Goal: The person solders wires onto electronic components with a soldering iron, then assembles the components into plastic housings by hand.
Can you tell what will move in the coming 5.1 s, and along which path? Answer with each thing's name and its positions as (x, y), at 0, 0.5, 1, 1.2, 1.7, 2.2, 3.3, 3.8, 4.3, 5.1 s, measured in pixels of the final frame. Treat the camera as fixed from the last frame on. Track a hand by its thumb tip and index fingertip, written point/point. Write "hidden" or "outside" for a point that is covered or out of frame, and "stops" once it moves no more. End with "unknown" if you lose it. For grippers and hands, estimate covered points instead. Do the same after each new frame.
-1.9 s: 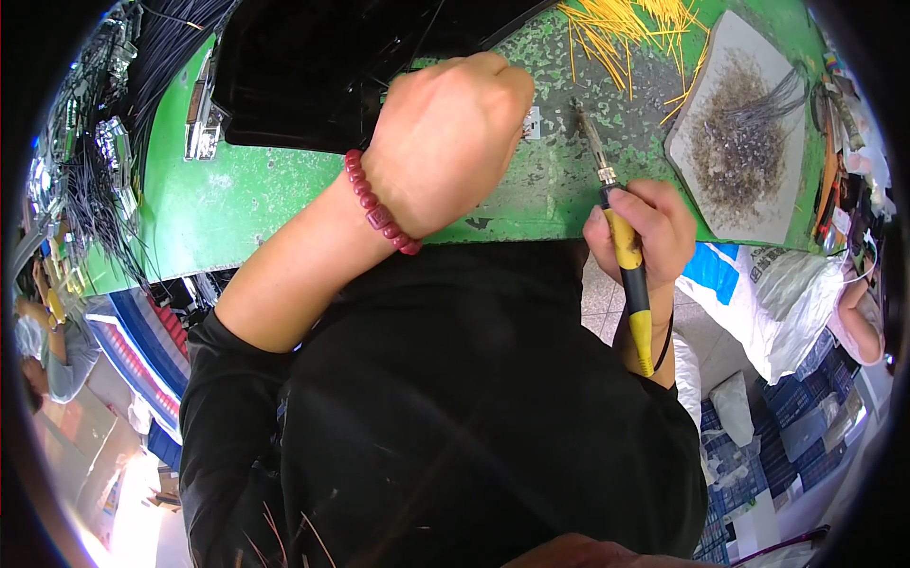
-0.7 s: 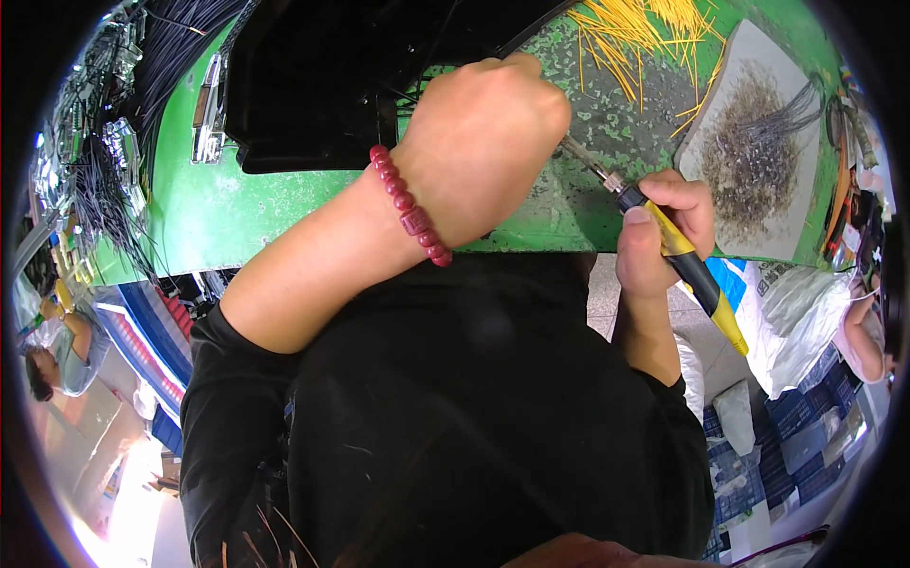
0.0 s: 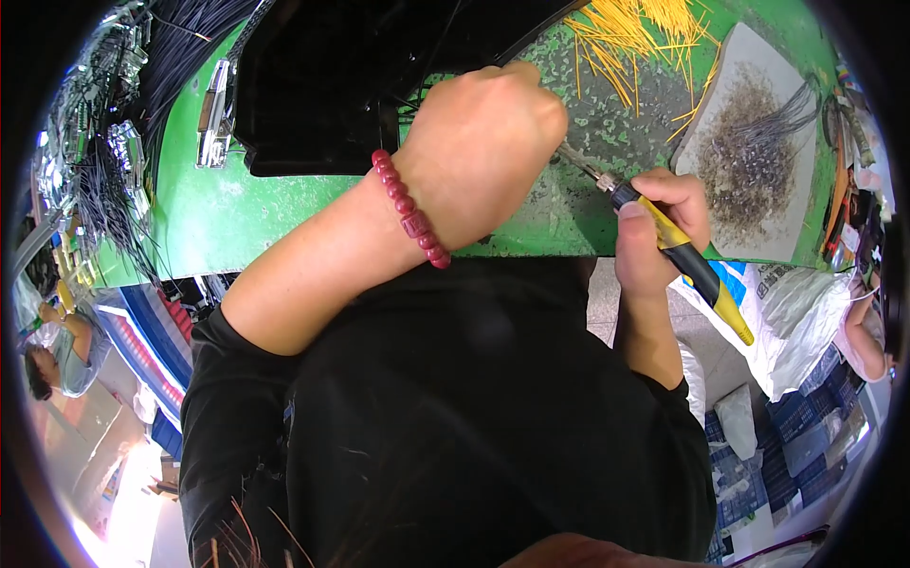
yellow and black soldering iron: (660, 224) (668, 229) (671, 230) (671, 231) (671, 232) (672, 231) (671, 228) (671, 228) (682, 203) (596, 172)
left hand: (522, 128)/(513, 129) (523, 127)/(511, 127) (520, 127)/(511, 131) (521, 127)/(509, 130) (521, 124)/(507, 130) (519, 125)/(510, 129) (496, 133)/(499, 141) (507, 124)/(500, 134) (510, 121)/(512, 118) (515, 119)/(509, 115)
right hand: (622, 203)/(641, 188) (645, 213)/(661, 196) (648, 216)/(661, 197) (648, 217)/(662, 198) (650, 218)/(662, 198) (650, 217)/(661, 196) (649, 213)/(660, 192) (649, 211)/(658, 189) (659, 186)/(664, 161) (560, 152)/(548, 120)

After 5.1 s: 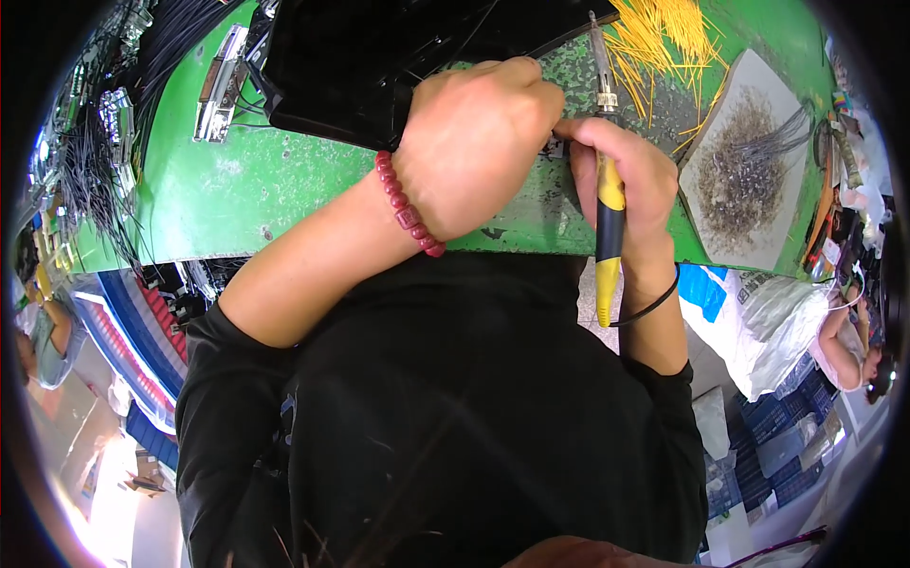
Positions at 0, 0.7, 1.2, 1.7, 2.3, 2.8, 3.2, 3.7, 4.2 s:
yellow and black soldering iron: (610, 177) (692, 182) (680, 207) (686, 210) (610, 212) (609, 202) (602, 197) (651, 209) (609, 189)
right hand: (574, 155)/(571, 124) (697, 187)/(668, 115) (657, 188)/(661, 171) (668, 195)/(671, 176) (577, 186)/(579, 179) (573, 178)/(578, 164) (568, 176)/(563, 151) (609, 176)/(618, 151) (565, 160)/(571, 142)

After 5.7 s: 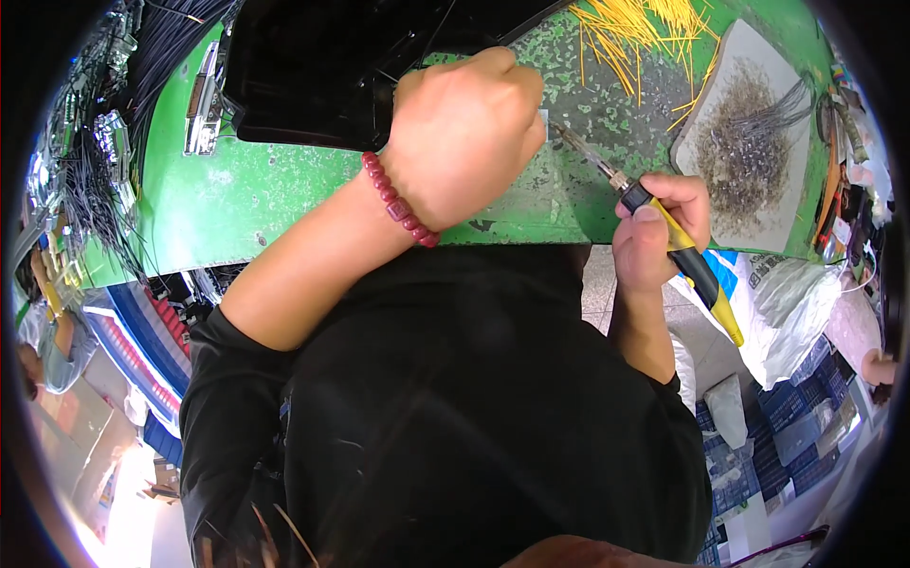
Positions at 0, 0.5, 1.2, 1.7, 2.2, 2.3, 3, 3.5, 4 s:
yellow and black soldering iron: (663, 224) (656, 219) (670, 222) (669, 213) (637, 190) (619, 173) (603, 182) (603, 180) (642, 176)
small white circuit board: (542, 125) (541, 125) (541, 127) (543, 125) (543, 121) (550, 122) (547, 117) (542, 115) (555, 113)
left hand: (518, 108)/(507, 110) (515, 107)/(507, 107) (518, 107)/(509, 108) (520, 107)/(511, 110) (521, 108)/(515, 105) (525, 110)/(521, 101) (529, 109)/(520, 100) (496, 43)/(608, 63) (490, 159)/(532, 151)
right hand: (640, 206)/(647, 181) (634, 202)/(639, 177) (651, 205)/(656, 182) (647, 198)/(664, 170) (588, 151)/(605, 123) (566, 138)/(589, 112) (563, 141)/(570, 126) (566, 145)/(574, 128) (583, 132)/(606, 110)

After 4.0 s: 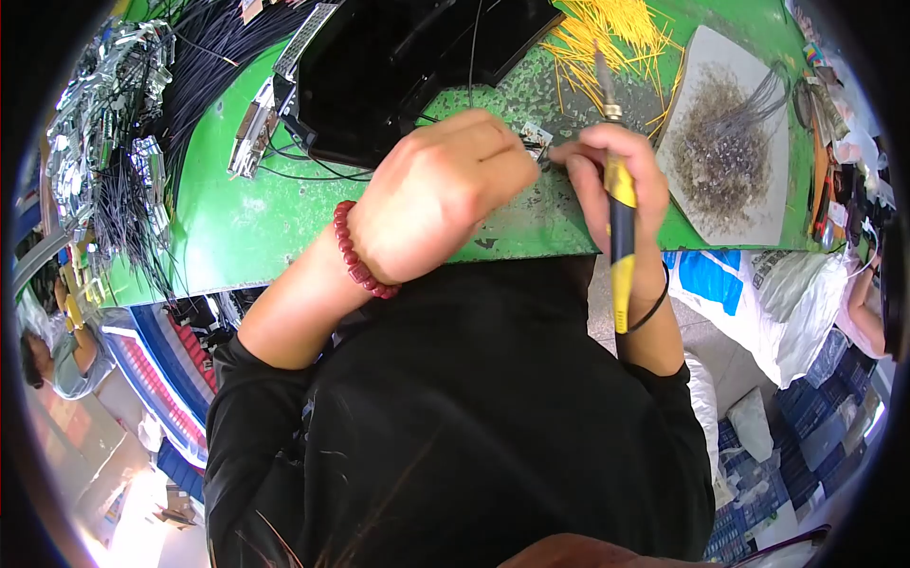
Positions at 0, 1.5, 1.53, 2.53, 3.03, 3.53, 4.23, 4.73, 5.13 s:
yellow and black soldering iron: (619, 185) (643, 195) (643, 195) (620, 195) (658, 240) (643, 237) (644, 241) (637, 238) (656, 228)
left hand: (486, 184)/(520, 174) (542, 188)/(539, 186) (542, 190)/(539, 186) (527, 162)/(523, 156) (520, 153)/(521, 149) stops
right hand: (565, 154)/(580, 131) (564, 202)/(616, 146) (565, 203)/(618, 146) (571, 176)/(593, 136) (636, 223)/(636, 195) (610, 225)/(627, 205) (613, 229)/(633, 209) (601, 228)/(622, 209) (636, 217)/(654, 193)

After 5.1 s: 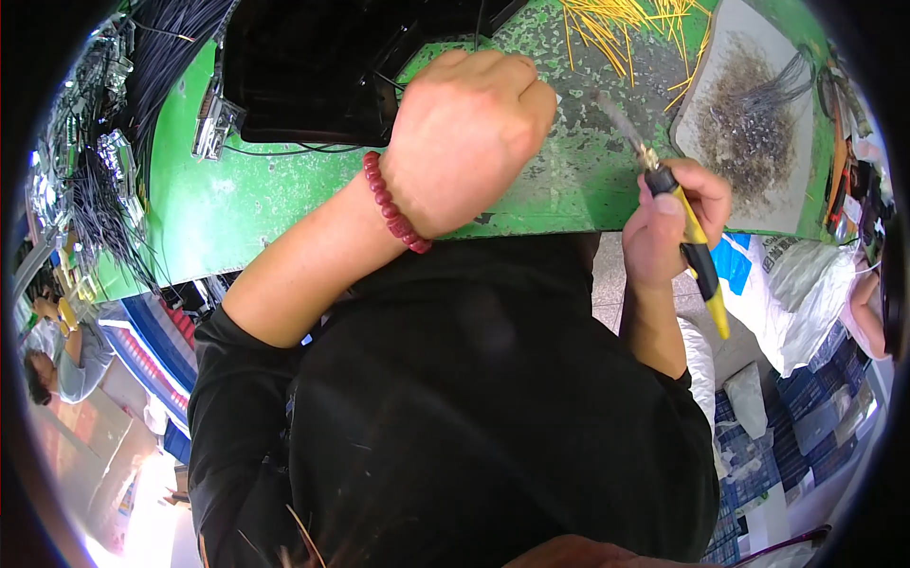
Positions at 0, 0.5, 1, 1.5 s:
yellow and black soldering iron: (680, 210) (612, 158) (710, 169) (814, 191)
black plastic housing: (341, 47) (341, 47) (341, 47) outside
small white circuit board: (554, 115) (550, 123) (551, 71) hidden
left hand: (524, 115)/(526, 108) (523, 113)/(529, 100) (434, 109)/(484, 13) unknown
right hand: (658, 196)/(679, 169) (569, 140)/(566, 115) (566, 93)/(681, 41) (790, 101)/(846, 133)

